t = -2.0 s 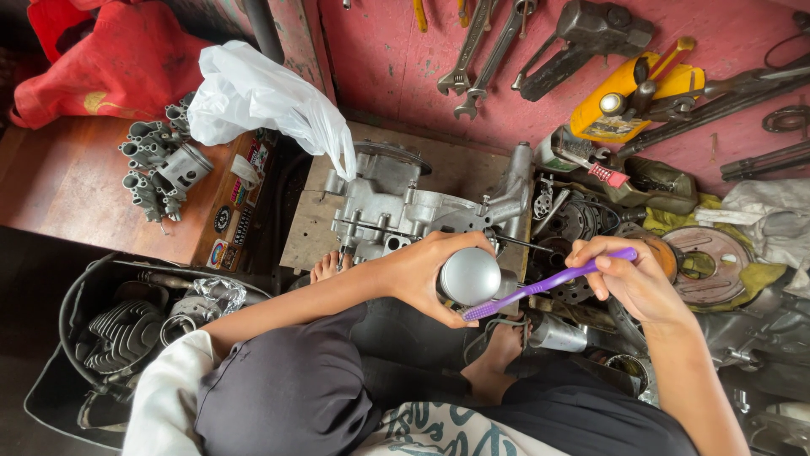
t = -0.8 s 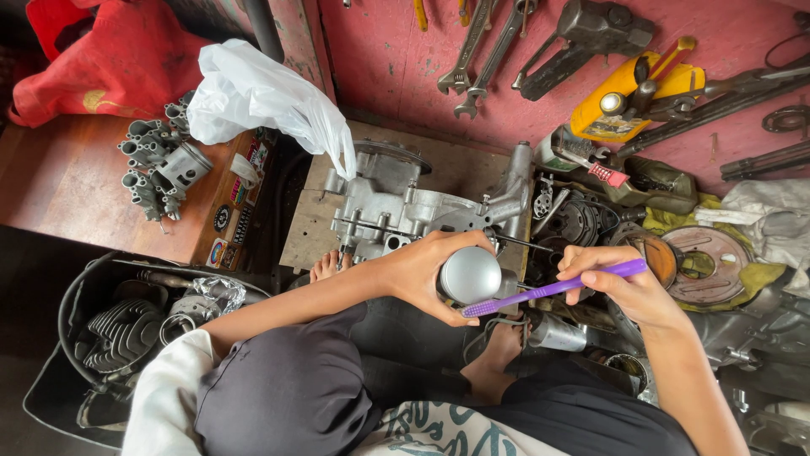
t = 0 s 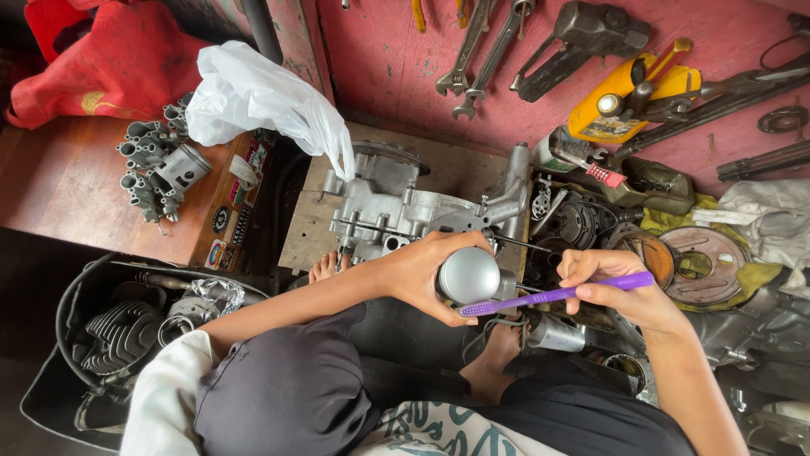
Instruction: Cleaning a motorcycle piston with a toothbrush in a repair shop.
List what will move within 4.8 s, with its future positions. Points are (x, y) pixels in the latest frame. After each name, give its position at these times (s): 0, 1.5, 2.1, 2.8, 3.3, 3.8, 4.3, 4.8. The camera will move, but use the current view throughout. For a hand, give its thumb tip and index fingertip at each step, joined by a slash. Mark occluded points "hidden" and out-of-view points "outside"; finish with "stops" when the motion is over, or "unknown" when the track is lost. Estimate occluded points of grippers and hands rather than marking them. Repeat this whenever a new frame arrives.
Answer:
purple toothbrush: (557, 294) (548, 292) (545, 286) (545, 285) (544, 286) (543, 287) (543, 283) (542, 280)
right hand: (580, 291)/(571, 290) (571, 286)/(564, 292) (570, 279)/(565, 288) (570, 279)/(566, 287) (568, 279)/(565, 287) (561, 278)/(554, 283) (560, 273)/(550, 279) (561, 269)/(551, 277)

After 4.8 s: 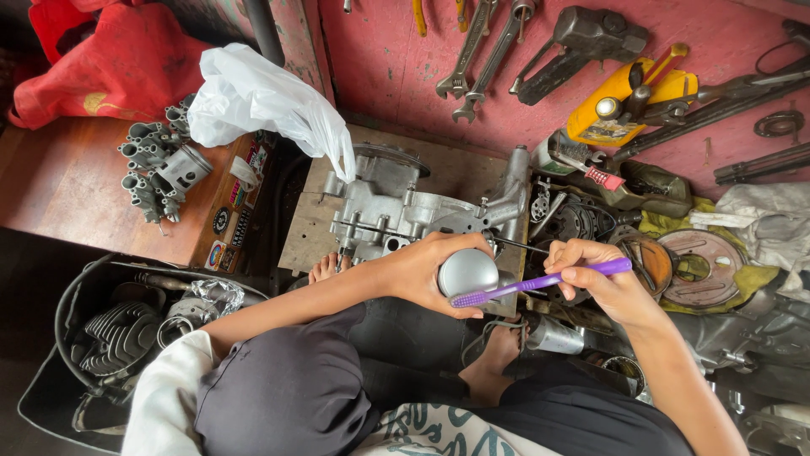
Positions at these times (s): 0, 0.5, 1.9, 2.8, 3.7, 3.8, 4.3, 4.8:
purple toothbrush: (542, 281) (544, 280) (549, 279) (554, 268) (550, 277) (549, 278) (556, 281) (551, 285)
right hand: (560, 270)/(550, 278) (562, 270)/(554, 280) (576, 270)/(559, 273) (571, 278)/(571, 272) (568, 275)/(567, 277) stops

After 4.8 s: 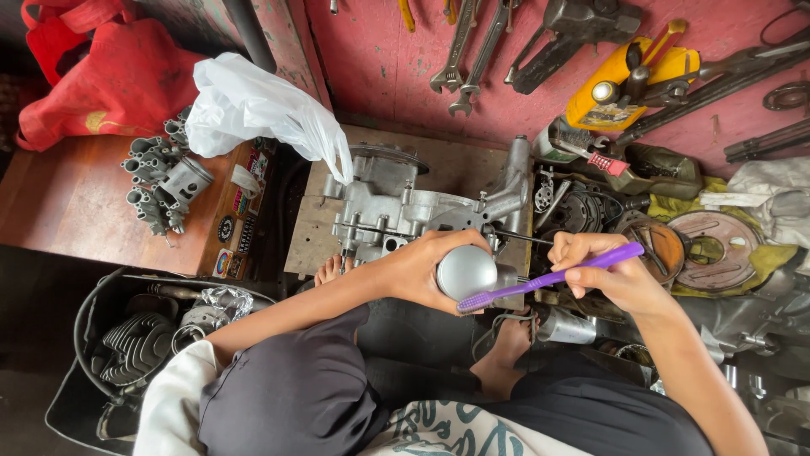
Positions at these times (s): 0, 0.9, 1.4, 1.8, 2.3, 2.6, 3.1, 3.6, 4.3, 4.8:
purple toothbrush: (551, 279) (556, 255) (561, 251) (563, 255) stops
right hand: (567, 274)/(566, 276) (571, 252)/(568, 263) (579, 249)/(575, 260) (578, 252)/(577, 266) (582, 248)/(584, 264) (576, 254)/(575, 269) (586, 248)/(599, 264) (581, 257)/(585, 266) (584, 250)/(599, 265) (583, 253)/(594, 265)

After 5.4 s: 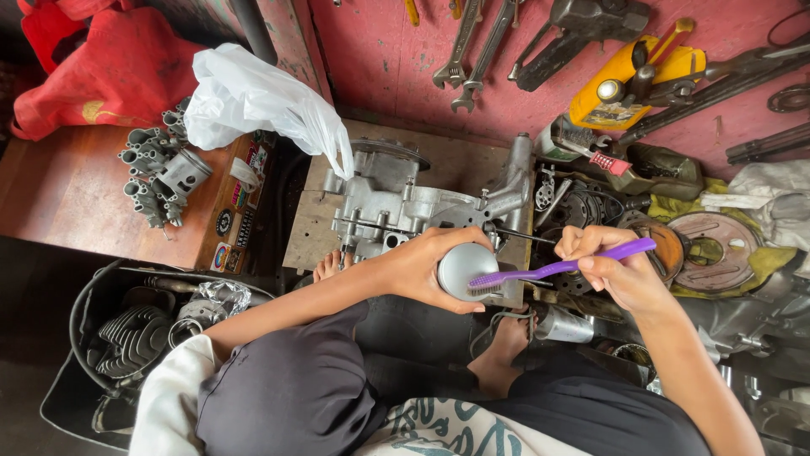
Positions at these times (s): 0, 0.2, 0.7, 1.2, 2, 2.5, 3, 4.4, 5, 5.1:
purple toothbrush: (563, 266) (569, 251) (570, 250) (568, 253) (571, 251) (567, 257) (566, 256) (567, 252) (569, 249) (564, 260)
right hand: (579, 262)/(583, 274) (586, 250)/(595, 262) (588, 248)/(599, 261) (585, 250)/(597, 264) (588, 249)/(598, 262) (584, 253)/(595, 266) (584, 251)/(597, 266) (584, 250)/(596, 265) (586, 247)/(601, 266) (582, 257)/(585, 268)

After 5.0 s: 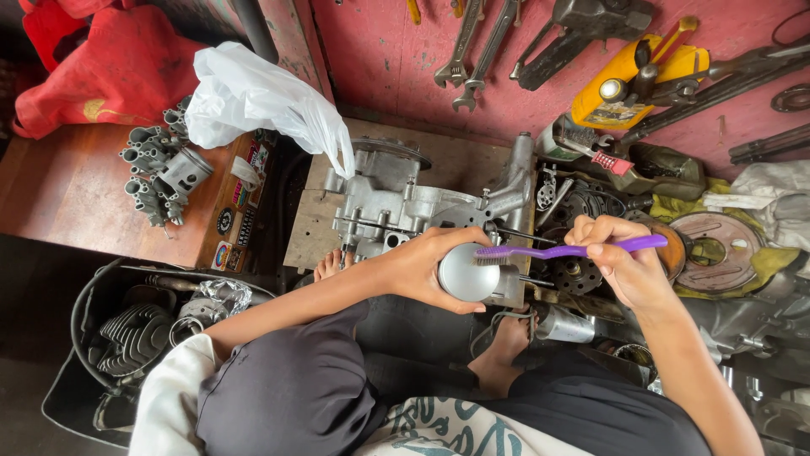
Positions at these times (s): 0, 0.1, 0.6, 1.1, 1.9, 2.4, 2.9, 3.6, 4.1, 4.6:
purple toothbrush: (571, 250) (566, 260) (564, 267) (560, 269) (554, 269) (555, 286) (557, 287) (548, 255) stops
right hand: (588, 247)/(604, 266) (584, 257)/(587, 268) (579, 265)/(581, 272) (577, 269)/(576, 273) (562, 255)/(566, 267) (586, 267)/(555, 279) (591, 264)/(578, 266) (585, 247)/(584, 246) (586, 257)/(588, 260) (584, 255)/(582, 260)

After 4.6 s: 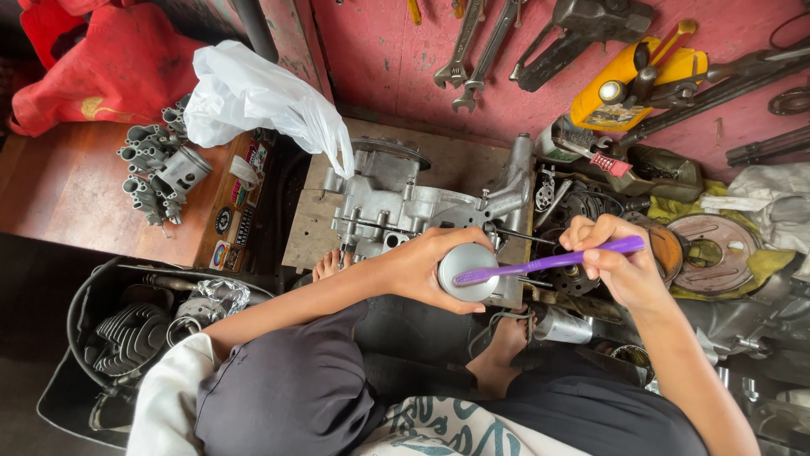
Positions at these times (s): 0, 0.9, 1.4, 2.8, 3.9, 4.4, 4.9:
right hand: (583, 256)/(581, 260) (588, 248)/(587, 248) (591, 250)/(589, 248) (586, 252)/(586, 254) (584, 252)/(593, 256) stops

